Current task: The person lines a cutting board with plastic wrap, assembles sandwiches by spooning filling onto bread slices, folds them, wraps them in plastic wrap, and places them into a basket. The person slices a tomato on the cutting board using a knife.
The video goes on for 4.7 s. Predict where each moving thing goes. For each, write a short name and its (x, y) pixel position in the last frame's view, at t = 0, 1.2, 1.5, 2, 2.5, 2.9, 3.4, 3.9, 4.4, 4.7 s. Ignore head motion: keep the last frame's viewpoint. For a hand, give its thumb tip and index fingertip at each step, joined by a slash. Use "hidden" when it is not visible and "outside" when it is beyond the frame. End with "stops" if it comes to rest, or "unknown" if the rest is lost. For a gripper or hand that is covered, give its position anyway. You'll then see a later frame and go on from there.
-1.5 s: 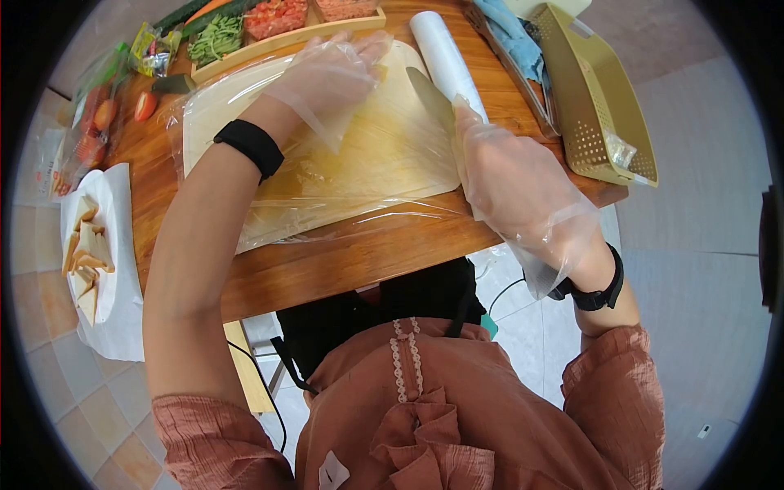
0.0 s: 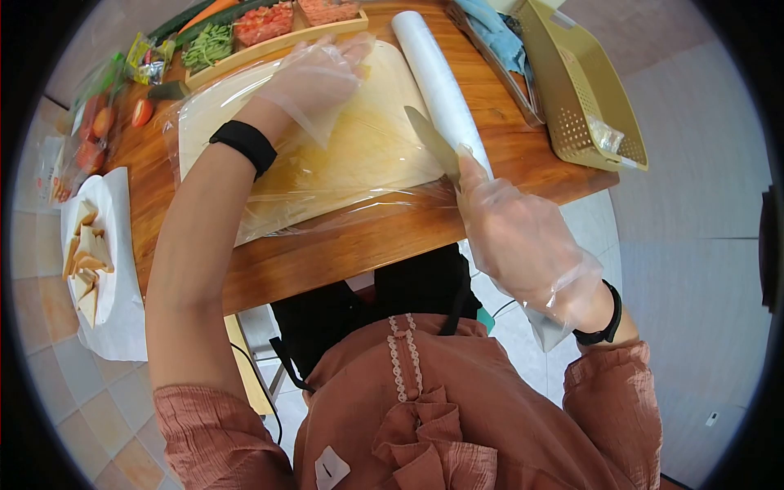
kitchen knife with cream handle: (452, 168) (479, 240) (481, 244) (481, 256) (481, 263) (478, 269) (495, 285) (571, 140) (542, 115) (564, 115)
left hand: (351, 72)/(364, 41) (350, 77)/(353, 66) (346, 78)/(356, 55) (350, 74)/(367, 44) (357, 73)/(364, 42) (355, 74)/(362, 45) (352, 73)/(359, 45) (352, 75)/(369, 34) (359, 69)/(369, 45) (354, 71)/(359, 57)
right hand: (480, 207)/(471, 157) (507, 292)/(499, 218) (489, 291)/(496, 230) (501, 313)/(500, 241) (489, 315)/(496, 253) (490, 323)/(495, 260) (517, 334)/(511, 273) (543, 167)/(554, 135) (508, 144)/(518, 114) (526, 134)/(537, 112)

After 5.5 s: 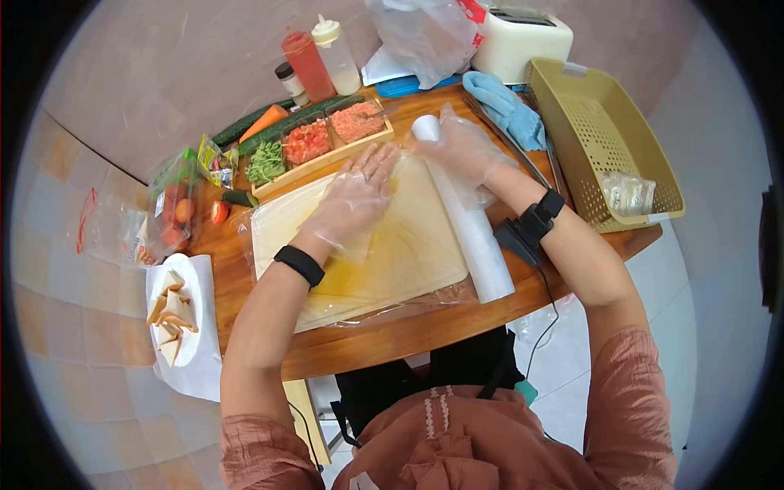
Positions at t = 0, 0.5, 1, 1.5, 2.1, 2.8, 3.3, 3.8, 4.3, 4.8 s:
roll of plastic wrap: (467, 208) (470, 209) (478, 208) (483, 204) (486, 205) (494, 205) (490, 205) (482, 206) stops
left hand: (385, 185)/(392, 151) (383, 188)/(392, 155) (384, 186)/(392, 151) (385, 185)/(390, 152) (387, 188)/(390, 153) (386, 186)/(390, 152) (385, 180)/(394, 144) (387, 188)/(388, 150) (384, 178)/(382, 164) (380, 162)/(376, 154)
right hand: (415, 146)/(451, 111) (420, 145)/(413, 113) (427, 144)/(418, 124) (421, 146)/(413, 127) (420, 146)/(421, 123) (436, 141)/(433, 122) (439, 139)/(441, 113) (430, 290)/(405, 265) (403, 302)/(395, 263) (403, 304)/(396, 263)

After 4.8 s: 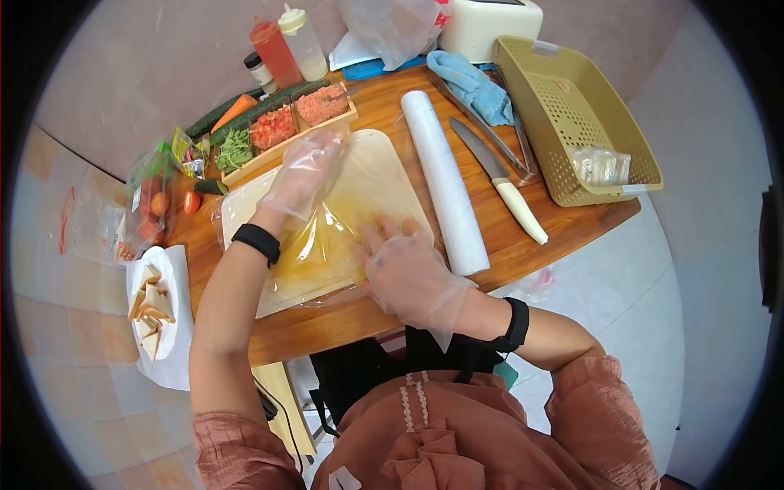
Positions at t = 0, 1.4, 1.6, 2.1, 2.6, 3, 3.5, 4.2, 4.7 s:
roll of plastic wrap: (446, 181) (446, 181) (446, 181) (446, 181) (446, 181) (443, 179) (443, 180) (451, 179) (463, 175)
left hand: (342, 142)/(340, 135) (227, 234)/(220, 208) (256, 270)/(243, 229) (365, 305)/(345, 262) (355, 298)/(341, 263) (380, 276)/(362, 228) (400, 259)/(379, 208) stops
right hand: (368, 282)/(359, 241) (374, 274)/(359, 245) (371, 286)/(361, 247) (376, 277)/(372, 246) (450, 192)/(465, 149) (434, 212)/(469, 170) (435, 205)/(469, 159) (446, 203)/(465, 154) (456, 200)/(454, 160)

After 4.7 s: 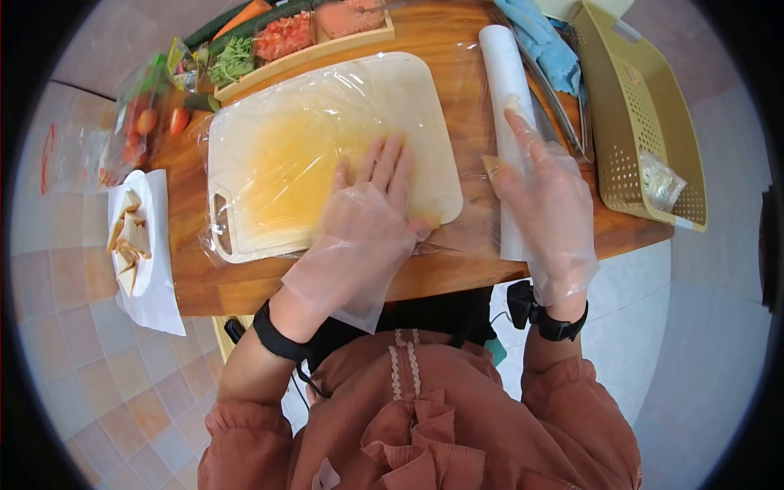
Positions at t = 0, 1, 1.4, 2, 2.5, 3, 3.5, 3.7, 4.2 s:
roll of plastic wrap: (514, 138) (529, 142) (543, 139) (536, 136) (526, 154) stops
left hand: (419, 219)/(398, 154) (418, 220)/(396, 154) (421, 219)/(398, 150) (415, 219)/(403, 149) (417, 227)/(408, 158) (421, 232)/(410, 159) (423, 233)/(413, 158) (425, 234)/(415, 159) (426, 239)/(416, 166)
right hand: (503, 168)/(511, 119) (511, 173)/(526, 127) (527, 168)/(540, 123) (528, 169)/(545, 128) (489, 69)/(465, 47) (390, 56)/(381, 50) (407, 44)/(408, 48) (397, 48)/(405, 50) (396, 48)/(402, 49)

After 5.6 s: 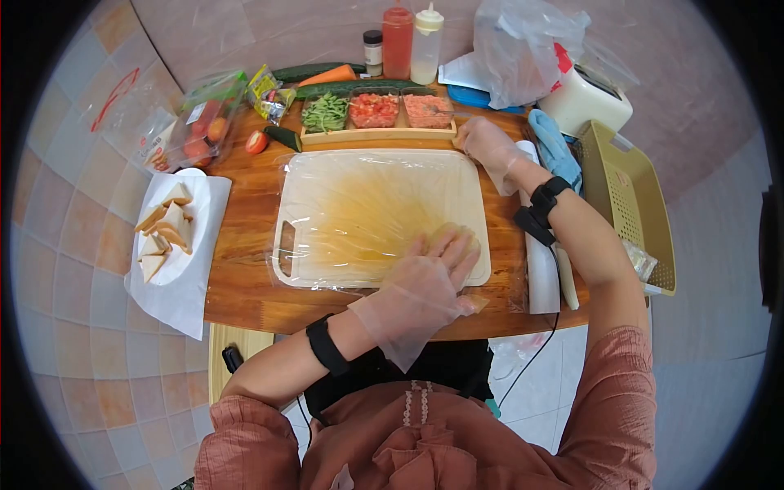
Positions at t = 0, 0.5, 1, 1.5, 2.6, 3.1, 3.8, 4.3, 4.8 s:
clear sheet of plastic wrap: (382, 218) (382, 217) (382, 217) (383, 218) (391, 223) (396, 222) (398, 221) (397, 220) (402, 217)
left hand: (473, 305)/(474, 246) (475, 306)/(476, 248) (477, 305)/(479, 253) (487, 343)/(504, 292) (461, 310)/(467, 304) (489, 305)/(499, 294) (453, 303)/(453, 302) (456, 298)/(459, 297) (475, 304)/(475, 291)
right hand: (460, 144)/(460, 146) (456, 153)/(453, 156) (456, 147)/(461, 145) (459, 142)/(463, 143) (464, 141)/(455, 143) (465, 147)/(463, 139) (473, 161)/(468, 149) stops

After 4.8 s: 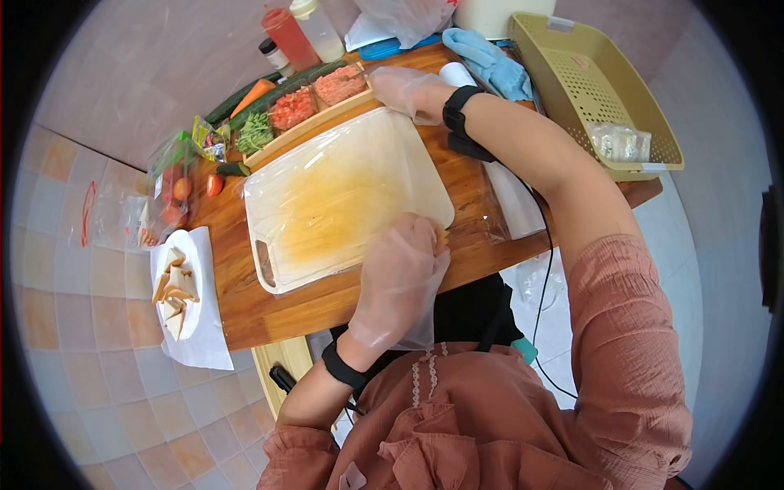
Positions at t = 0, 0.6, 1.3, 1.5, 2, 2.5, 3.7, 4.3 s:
left hand: (439, 251)/(432, 238) (444, 266)/(447, 241) (245, 195)/(238, 194) (243, 188)/(243, 192) (231, 188)/(240, 185) (259, 250)/(248, 219) (281, 281)/(263, 239) (278, 292)/(254, 242)
right hand: (397, 106)/(387, 98) (377, 90)/(375, 92) (384, 86)/(383, 86) (388, 89)/(388, 88) (390, 86)/(386, 88) (393, 89)/(392, 86) (458, 235)/(437, 214) (457, 233)/(436, 211)

